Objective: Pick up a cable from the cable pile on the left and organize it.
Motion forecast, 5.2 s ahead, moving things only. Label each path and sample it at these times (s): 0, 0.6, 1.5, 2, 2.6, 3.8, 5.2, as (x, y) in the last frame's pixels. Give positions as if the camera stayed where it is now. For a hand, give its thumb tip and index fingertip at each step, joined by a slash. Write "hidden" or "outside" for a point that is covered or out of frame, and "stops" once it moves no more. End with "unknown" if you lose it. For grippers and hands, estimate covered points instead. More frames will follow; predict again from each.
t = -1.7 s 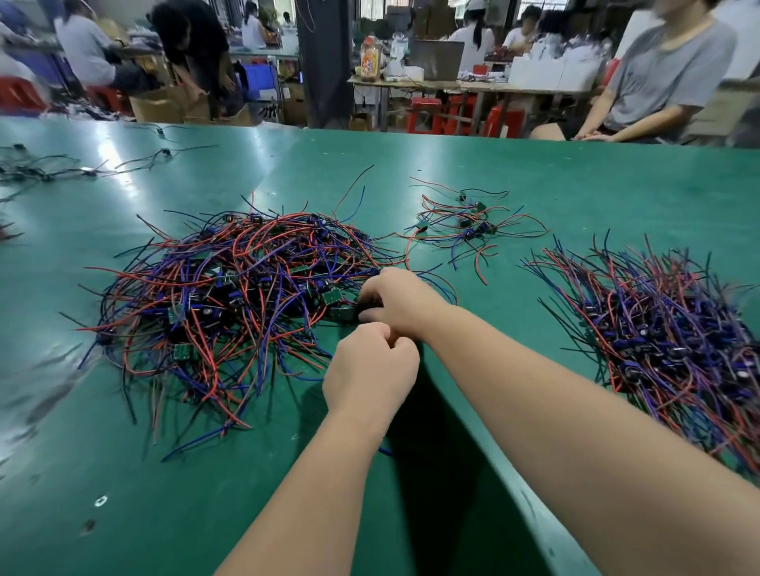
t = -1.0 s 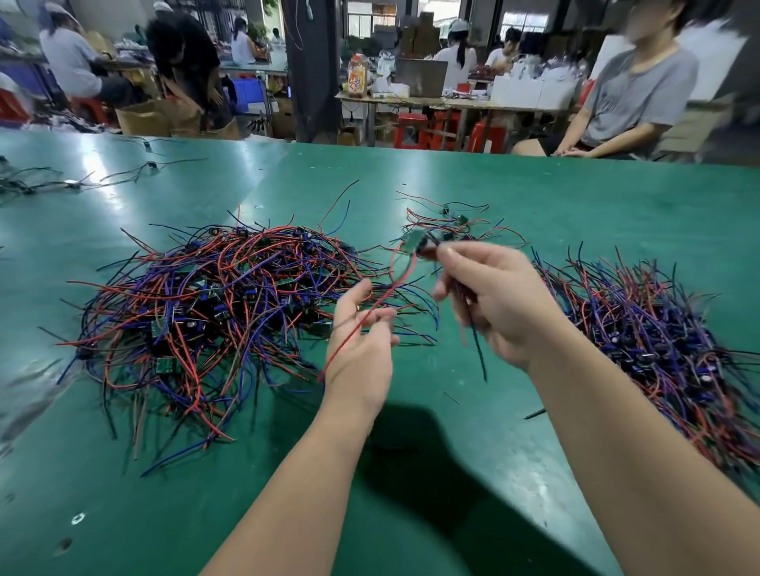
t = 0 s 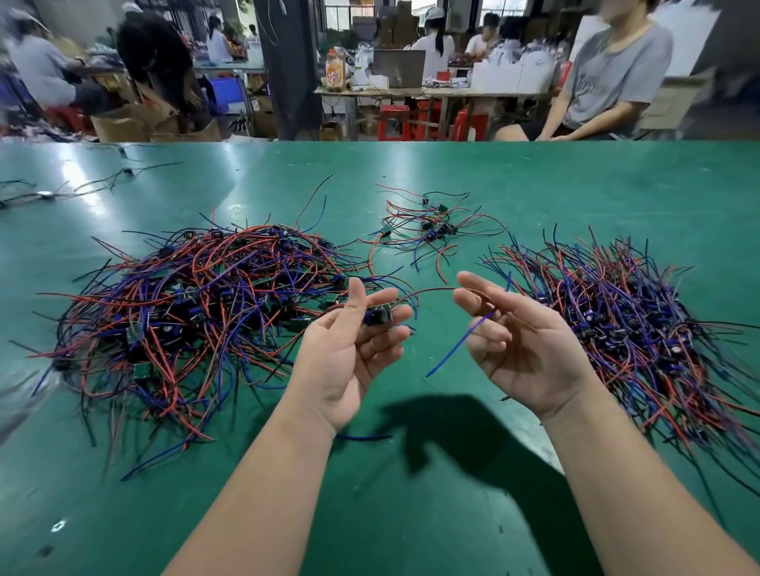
red, blue and black cable with small circuit board: (378, 315) (407, 334) hidden hidden hidden hidden hidden
red, blue and black cable with small circuit board: hidden hidden hidden (323, 279) (389, 318) (450, 363) (453, 315)
left hand: (363, 282)/(402, 299) (397, 305)/(397, 347) (386, 345)/(392, 340) (383, 335)/(382, 316) (383, 291)/(396, 288) (455, 364)/(456, 383) (458, 352)/(447, 333)
right hand: (487, 291)/(457, 280) (407, 367)/(404, 314) (363, 268)/(362, 255) (332, 265)/(329, 271) (414, 352)/(418, 346) (498, 284)/(503, 285) (460, 303)/(447, 300)

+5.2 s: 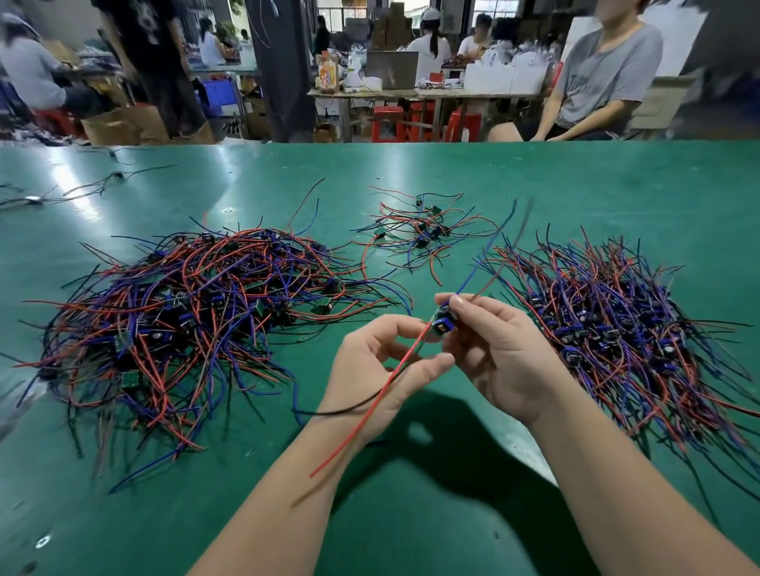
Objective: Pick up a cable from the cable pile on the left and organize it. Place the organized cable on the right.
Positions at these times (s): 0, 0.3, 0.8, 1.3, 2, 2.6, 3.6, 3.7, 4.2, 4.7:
red, blue and black cable with small circuit board: (444, 319) (440, 342) (445, 374) (463, 399) (447, 332) (567, 354) hidden hidden hidden hidden
red, blue and black cable with small circuit board: hidden hidden hidden hidden hidden hidden (291, 315) (293, 313) (408, 337) (390, 307)
left hand: (450, 356)/(439, 338) (440, 342)/(447, 353) (446, 377)/(442, 385) (461, 401)/(455, 409) (453, 376)/(455, 339) (366, 349)/(366, 316) (298, 307)/(300, 302) (308, 294)/(314, 288) (470, 409)/(450, 445) (382, 295)/(400, 307)
right hand: (451, 307)/(438, 304) (447, 327)/(438, 326) (450, 324)/(453, 324) (558, 262)/(547, 285) (434, 335)/(442, 324) (569, 349)/(588, 361) (405, 360)/(395, 354) (412, 352)/(401, 354) (406, 330)/(381, 355) (411, 350)/(390, 361)

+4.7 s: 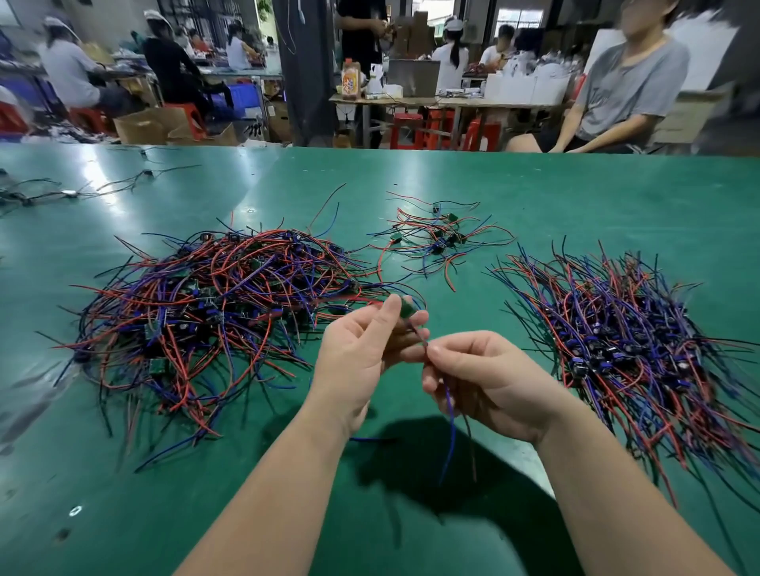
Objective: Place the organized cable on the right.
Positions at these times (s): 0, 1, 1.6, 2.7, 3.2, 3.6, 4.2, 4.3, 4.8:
red, blue and black cable with small circuit board: (407, 310) (446, 344) (444, 379) (410, 305) (467, 351) (465, 383) (483, 406) (482, 411) (456, 383)
left hand: (400, 298)/(417, 311) (448, 346)/(440, 351) (450, 375)/(448, 381) (401, 303)/(418, 295) (427, 322)/(445, 338) (471, 390)/(464, 380) (486, 416)/(483, 407) (487, 420)/(481, 409) (466, 381)/(458, 377)
right hand: (426, 352)/(405, 362) (450, 331)/(445, 324) (531, 285)/(511, 292) (428, 336)/(427, 311) (477, 315)/(471, 323) (500, 317)/(504, 318) (533, 290)/(563, 305) (530, 294)/(558, 313) (520, 292)/(517, 311)

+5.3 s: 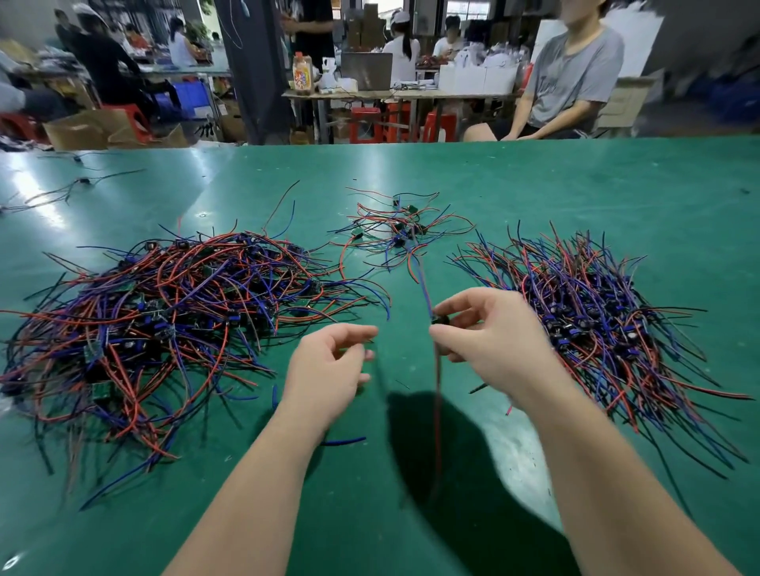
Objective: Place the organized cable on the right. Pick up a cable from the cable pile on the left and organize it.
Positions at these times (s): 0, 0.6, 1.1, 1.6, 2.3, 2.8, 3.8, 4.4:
red, blue and black cable with small circuit board: hidden hidden (330, 276) (372, 357) (400, 339) (409, 349) (408, 363) (425, 380)
left hand: (356, 346)/(379, 332) (335, 353)/(335, 326) (327, 314)/(330, 269) (359, 319)/(349, 252) (402, 335)/(404, 349) (416, 352)/(406, 361) (420, 362)/(409, 375) (435, 384)/(419, 392)
right hand: (433, 331)/(429, 317) (452, 307)/(460, 296) (414, 344)/(406, 348) (371, 355)/(365, 321) (401, 321)/(400, 302) (409, 325)/(410, 309) (461, 301)/(454, 297) (472, 291)/(465, 281)

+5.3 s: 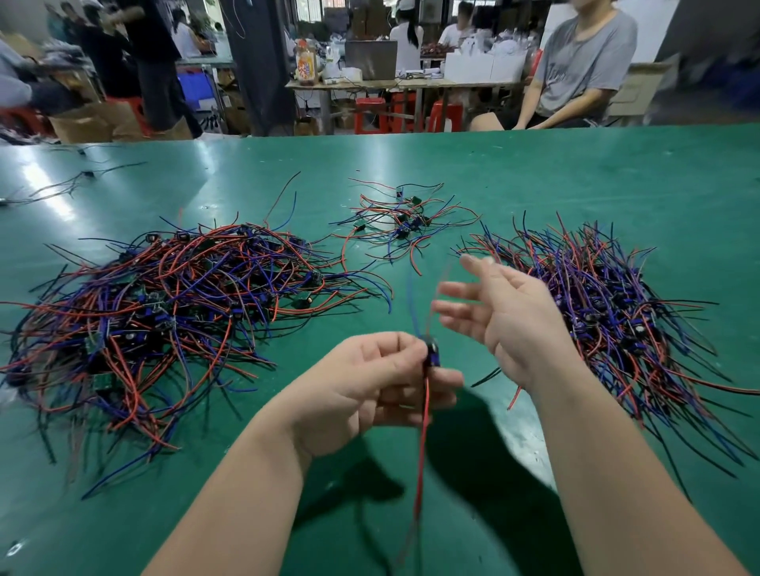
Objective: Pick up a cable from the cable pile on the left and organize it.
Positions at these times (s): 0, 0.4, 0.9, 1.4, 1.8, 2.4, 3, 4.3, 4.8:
red, blue and black cable with small circuit board: (430, 354) (374, 297) (420, 275) (415, 330) (408, 332) (413, 334) (425, 352) (410, 312) (559, 347)
left hand: (433, 350)/(431, 358) (367, 292)/(387, 296) (380, 319)/(377, 320) (407, 314)/(413, 329) (417, 340)/(416, 336) (420, 347)/(419, 340) (434, 367)/(436, 360) (393, 324)/(406, 310) (340, 314)/(354, 305)
right hand: (475, 261)/(455, 262) (372, 337)/(384, 267) (446, 269)/(441, 252) (420, 293)/(420, 267) (433, 289)/(440, 283) (429, 294)/(435, 296) (495, 261)/(527, 271) (401, 314)/(407, 303) (563, 354)/(574, 355)

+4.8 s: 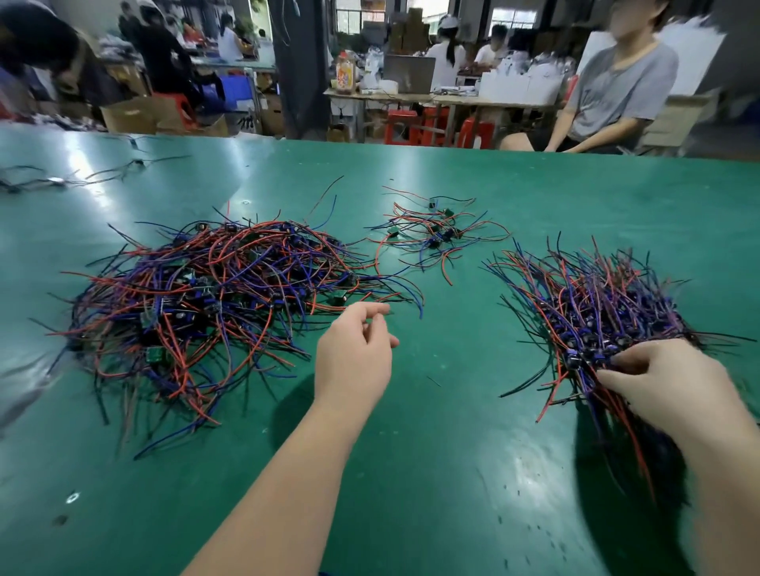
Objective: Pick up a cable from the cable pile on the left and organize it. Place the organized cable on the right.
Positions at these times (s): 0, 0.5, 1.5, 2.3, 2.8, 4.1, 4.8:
red, blue and black cable with small circuit board: hidden (320, 315) (412, 365) (386, 276) (427, 298) (457, 366) (433, 315)
left hand: (378, 314)/(393, 307) (318, 308)/(316, 304) (456, 377)/(430, 401) (407, 282)/(399, 303) (417, 284)/(418, 319) (471, 372)/(461, 377) (431, 314)/(436, 320)
right hand: (594, 375)/(605, 377) (458, 294)/(453, 292) (412, 336)/(402, 328) (452, 307)/(446, 337) (460, 304)/(473, 290) (496, 298)/(507, 291) (525, 297)/(538, 281)

